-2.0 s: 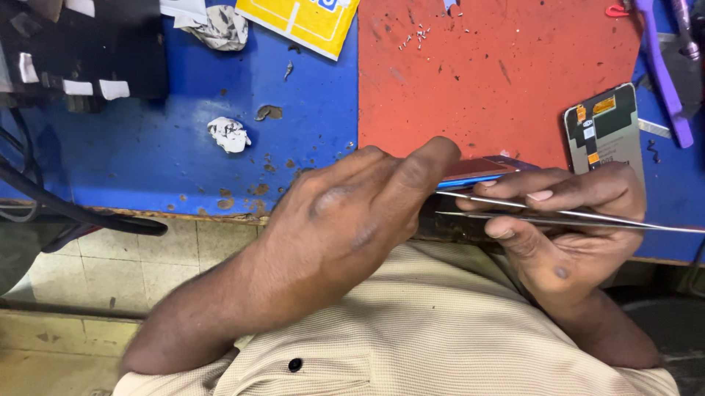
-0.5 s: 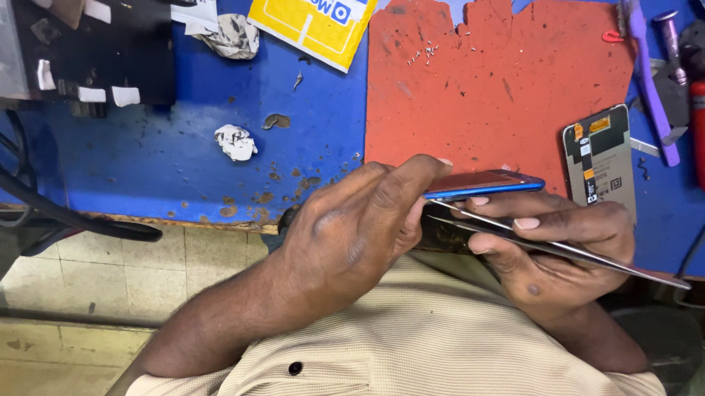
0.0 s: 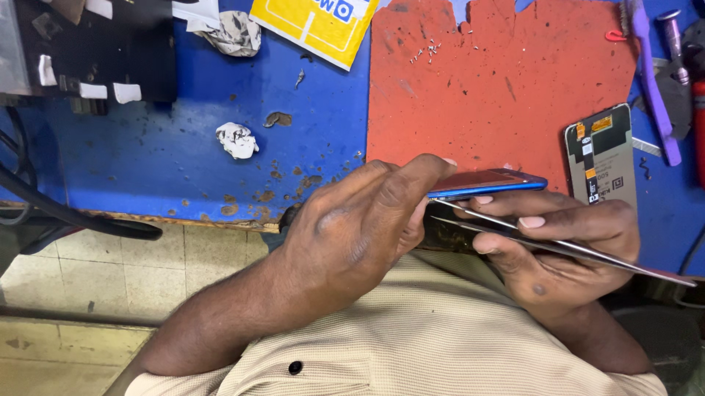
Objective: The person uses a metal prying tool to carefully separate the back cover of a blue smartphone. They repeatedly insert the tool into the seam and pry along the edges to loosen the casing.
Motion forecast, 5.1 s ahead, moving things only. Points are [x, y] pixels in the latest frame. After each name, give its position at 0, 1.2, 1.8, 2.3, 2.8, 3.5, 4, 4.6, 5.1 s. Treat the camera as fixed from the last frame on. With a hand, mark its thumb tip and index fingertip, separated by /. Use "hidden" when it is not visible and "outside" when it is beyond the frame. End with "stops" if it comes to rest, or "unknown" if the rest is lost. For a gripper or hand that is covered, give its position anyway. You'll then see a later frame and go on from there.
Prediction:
blue smartphone: [456, 186] [434, 205] [430, 200] [417, 219] [413, 224] [416, 225] [414, 228] [419, 231] [422, 242]
metal tweezers (prying tool): [562, 247] [493, 267] [479, 259] [518, 245] [508, 256] [515, 251] [510, 252] [539, 258] [518, 294]
left hand: [430, 214]/[443, 161] [418, 218]/[415, 200] [415, 214]/[404, 201] [395, 210]/[393, 188] [395, 212]/[395, 189] [397, 211]/[398, 189] [397, 212]/[398, 193] [391, 223]/[395, 203] [400, 237]/[404, 215]
right hand: [486, 239]/[541, 216] [446, 216]/[455, 198] [450, 200]/[459, 200] [439, 210]/[463, 184] [435, 219]/[450, 197] [439, 218]/[455, 197] [437, 223]/[452, 199] [452, 220]/[460, 205] [440, 247]/[447, 223]

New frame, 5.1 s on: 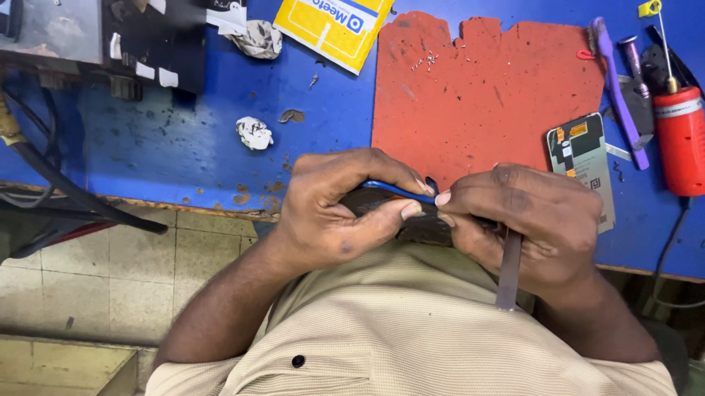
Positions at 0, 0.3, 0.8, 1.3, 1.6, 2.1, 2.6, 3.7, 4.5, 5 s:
blue smartphone: [428, 209] [429, 205] [431, 208] [429, 204] [433, 200] [434, 191] [441, 189] [444, 174] [407, 168] [427, 169]
metal tweezers (prying tool): [512, 247] [511, 249] [519, 243] [515, 243] [528, 237] [530, 226] [505, 229] [514, 215] [435, 210] [489, 216]
left hand: [410, 205]/[414, 184] [409, 208]/[413, 187] [412, 206]/[419, 186] [412, 206]/[416, 186] [413, 199]/[416, 180] [410, 186]/[414, 165] [423, 195]/[420, 177] [429, 184]/[424, 168] [414, 180]/[415, 162] [430, 182]/[423, 162]
right hand: [443, 217]/[450, 190] [444, 216]/[449, 191] [450, 218]/[455, 190] [449, 222]/[453, 191] [450, 208]/[465, 183] [456, 204]/[475, 171] [451, 198]/[468, 169] [499, 173]/[499, 155] [418, 171]/[445, 158] [473, 168]/[464, 142]

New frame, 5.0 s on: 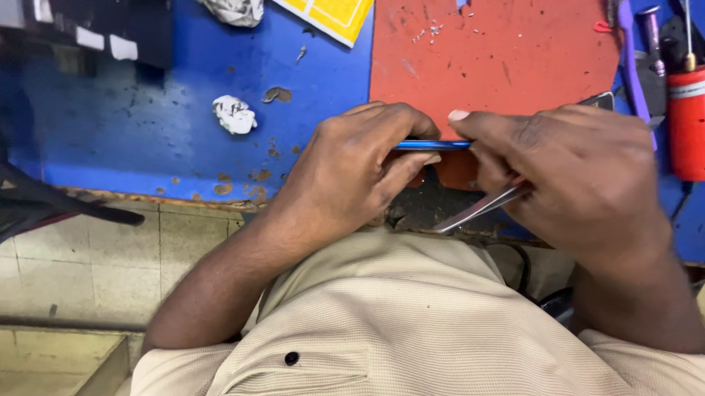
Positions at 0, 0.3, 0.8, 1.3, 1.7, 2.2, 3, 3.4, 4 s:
blue smartphone: [430, 145] [431, 146] [442, 146] [451, 147] [453, 140] [458, 138] stops
metal tweezers (prying tool): [498, 198] [480, 204] [486, 204] [493, 203] [494, 197] [525, 202] [575, 211] stops
left hand: [433, 160]/[426, 138] [430, 160]/[426, 139] [425, 157]/[428, 137] [422, 172]/[412, 166] [427, 159]/[423, 144] [425, 156]/[423, 139] [424, 158]/[423, 142] stops
right hand: [481, 144]/[473, 115] [470, 147]/[477, 130] [457, 142]/[510, 149] [455, 148]/[511, 149] [456, 144]/[512, 140] [587, 152]/[570, 119] [481, 173]/[510, 168] [471, 171]/[510, 160] [476, 172]/[507, 161]

